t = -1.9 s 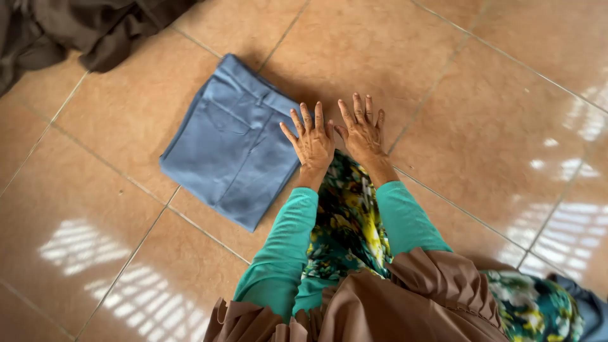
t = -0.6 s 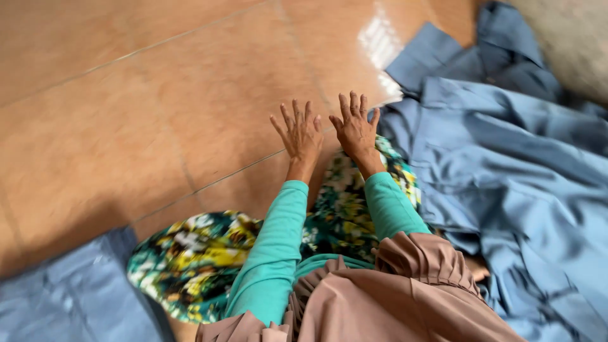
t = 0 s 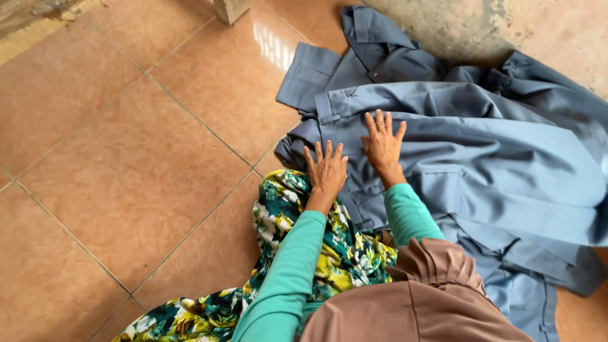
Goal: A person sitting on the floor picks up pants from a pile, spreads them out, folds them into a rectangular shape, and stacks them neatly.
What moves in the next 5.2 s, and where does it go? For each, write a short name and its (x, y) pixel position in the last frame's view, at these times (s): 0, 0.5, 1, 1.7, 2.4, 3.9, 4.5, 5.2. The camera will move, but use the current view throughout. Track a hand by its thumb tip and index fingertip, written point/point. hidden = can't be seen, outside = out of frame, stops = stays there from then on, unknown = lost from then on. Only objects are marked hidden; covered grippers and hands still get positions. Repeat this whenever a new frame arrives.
blue-grey trousers: (465, 161) (448, 152) (442, 150) (464, 147) (401, 153) (193, 164) (126, 220) (70, 268)
left hand: (347, 159)/(340, 145) (345, 173)/(330, 176) (330, 138)/(329, 142) (330, 145)/(325, 144) (246, 136)/(235, 138) (94, 261)/(97, 272) (91, 305)/(108, 318) (49, 327)/(67, 323)
right hand: (362, 138)/(368, 113) (390, 93)/(387, 92) (347, 189)/(346, 148) (401, 86)/(414, 94) (293, 97)/(296, 95) (208, 195)/(193, 185) (175, 243)/(160, 238) (195, 235)/(180, 232)

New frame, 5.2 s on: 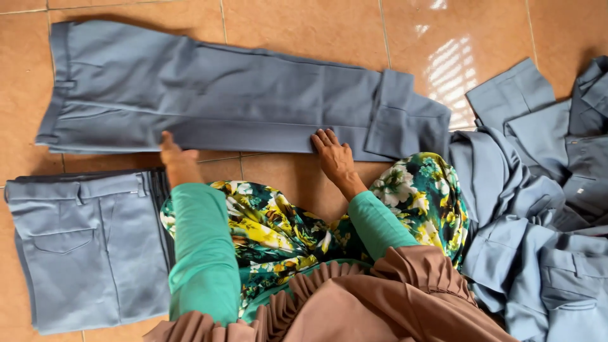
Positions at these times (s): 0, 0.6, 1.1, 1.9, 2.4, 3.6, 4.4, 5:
blue-grey trousers: (247, 100) (224, 102) (205, 105) (214, 102) (223, 102) (232, 105) (233, 98) (232, 107)
left hand: (163, 128)/(169, 135) (283, 118)/(286, 134) (220, 149)/(229, 150) (248, 129)/(238, 150) (294, 130)/(296, 147) (270, 66)/(267, 63) (314, 90)/(313, 72) (306, 116)/(296, 99)
right hand: (325, 149)/(314, 138) (330, 148)/(319, 131) (386, 134)/(388, 125) (379, 118)/(394, 103) (394, 106)/(410, 81) (403, 79)/(404, 74) (365, 92)/(370, 74) (383, 120)/(398, 116)

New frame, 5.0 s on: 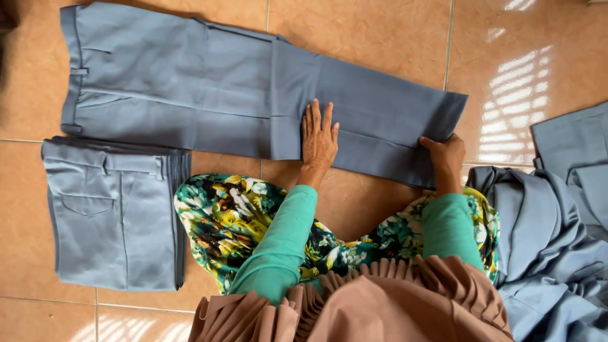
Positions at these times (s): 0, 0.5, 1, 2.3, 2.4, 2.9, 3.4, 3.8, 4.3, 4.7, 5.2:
blue-grey trousers: (261, 100) (327, 111) (265, 96) (348, 117) (373, 118) (344, 115) (336, 109) (328, 105) (321, 109) (318, 111) (325, 108)
left hand: (337, 123)/(329, 103) (409, 143)/(407, 123) (280, 100)/(302, 107) (357, 142)/(354, 122) (386, 148)/(381, 129) (267, 101)/(285, 108) (273, 120)/(262, 104) (260, 125)/(249, 110) (370, 59)/(377, 52) (376, 46)/(376, 54) (394, 52)/(386, 48)
right hand: (422, 139)/(440, 137) (540, 131)/(553, 110) (308, 124)/(324, 97) (488, 142)/(497, 122) (486, 133)/(503, 101) (339, 126)/(343, 107) (375, 165)/(385, 145) (395, 164)/(395, 158) (380, 184)/(386, 174) (383, 179)/(387, 176) (388, 179)/(388, 175)

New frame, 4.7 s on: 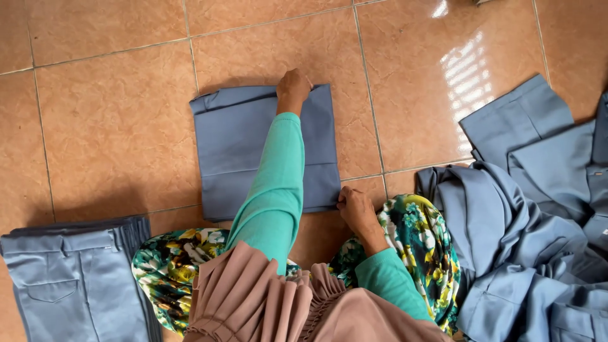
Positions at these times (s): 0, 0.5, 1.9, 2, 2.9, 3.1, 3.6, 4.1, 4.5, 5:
blue-grey trousers: (266, 152) (265, 152) (274, 149) (278, 153) (230, 209) (237, 196) (280, 158) (279, 161) (279, 161) (283, 156)
left hand: (307, 82)/(309, 89) (316, 88)/(306, 87) (230, 174)/(204, 167) (233, 180)/(211, 176) (187, 225)/(185, 210) (194, 191)/(182, 167) (302, 215)/(290, 192) (248, 178)/(236, 162) (302, 189)/(292, 169) (312, 212)/(314, 200)
right hand: (340, 204)/(342, 200) (342, 204)/(341, 201) (299, 221)/(314, 180) (304, 219)/(321, 177) (306, 226)/(312, 219) (289, 224)/(289, 208) (337, 188)/(344, 179) (300, 186)/(312, 162) (299, 168)/(307, 144) (335, 155)/(345, 134)

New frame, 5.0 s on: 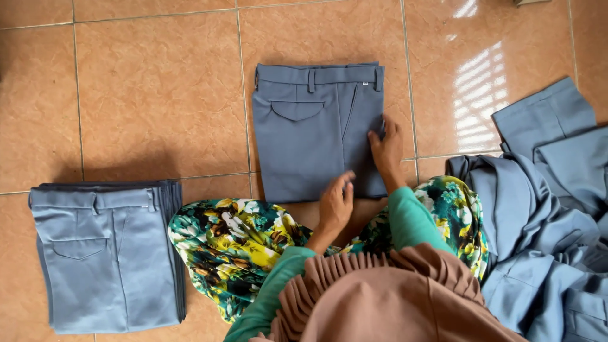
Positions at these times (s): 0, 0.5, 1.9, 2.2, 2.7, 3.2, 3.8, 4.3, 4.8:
blue-grey trousers: (319, 132) (316, 141) (70, 264) (116, 253) (117, 255) (107, 262) stops
left hand: (351, 185)/(353, 174) (341, 196)/(332, 196) (102, 336)/(84, 328) (146, 314)/(135, 316) (142, 330)/outside (150, 237)/(120, 235) (187, 192)/(157, 187) (255, 164)/(234, 152) (364, 155)/(352, 135)
right hand: (370, 134)/(384, 114) (350, 168)/(358, 162) (102, 192)/(133, 162) (156, 204)/(168, 185) (158, 203)/(165, 179) (157, 233)/(133, 214) (194, 190)/(179, 166) (266, 166)/(269, 138) (370, 155)/(385, 133)

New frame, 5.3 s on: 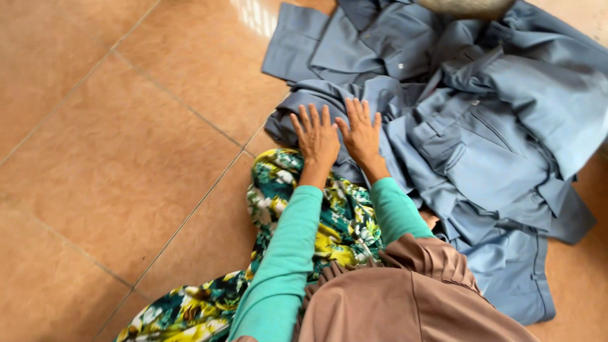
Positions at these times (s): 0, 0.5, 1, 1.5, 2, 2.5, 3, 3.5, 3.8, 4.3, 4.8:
blue-grey trousers: (503, 133) (503, 126) (472, 124) (442, 117) (436, 122) (430, 124) (417, 130) (422, 126) (420, 125) (412, 120) (371, 131)
left hand: (336, 126)/(324, 106) (387, 133)/(382, 125) (348, 112)/(345, 114) (276, 111)/(274, 110) (318, 95)/(310, 90) (317, 139)/(298, 115) (296, 74)/(274, 57) (309, 56)/(306, 85) (282, 84)/(281, 98) (240, 98)/(253, 105) (148, 139)/(183, 142)
right hand: (336, 120)/(348, 99) (418, 128)/(418, 126) (340, 127)/(338, 124) (389, 98)/(403, 63) (329, 136)/(319, 119) (327, 45)/(332, 26) (360, 66)/(345, 55) (319, 70)/(327, 68) (300, 73)/(292, 72) (306, 48)/(305, 42) (214, 168)/(192, 171)

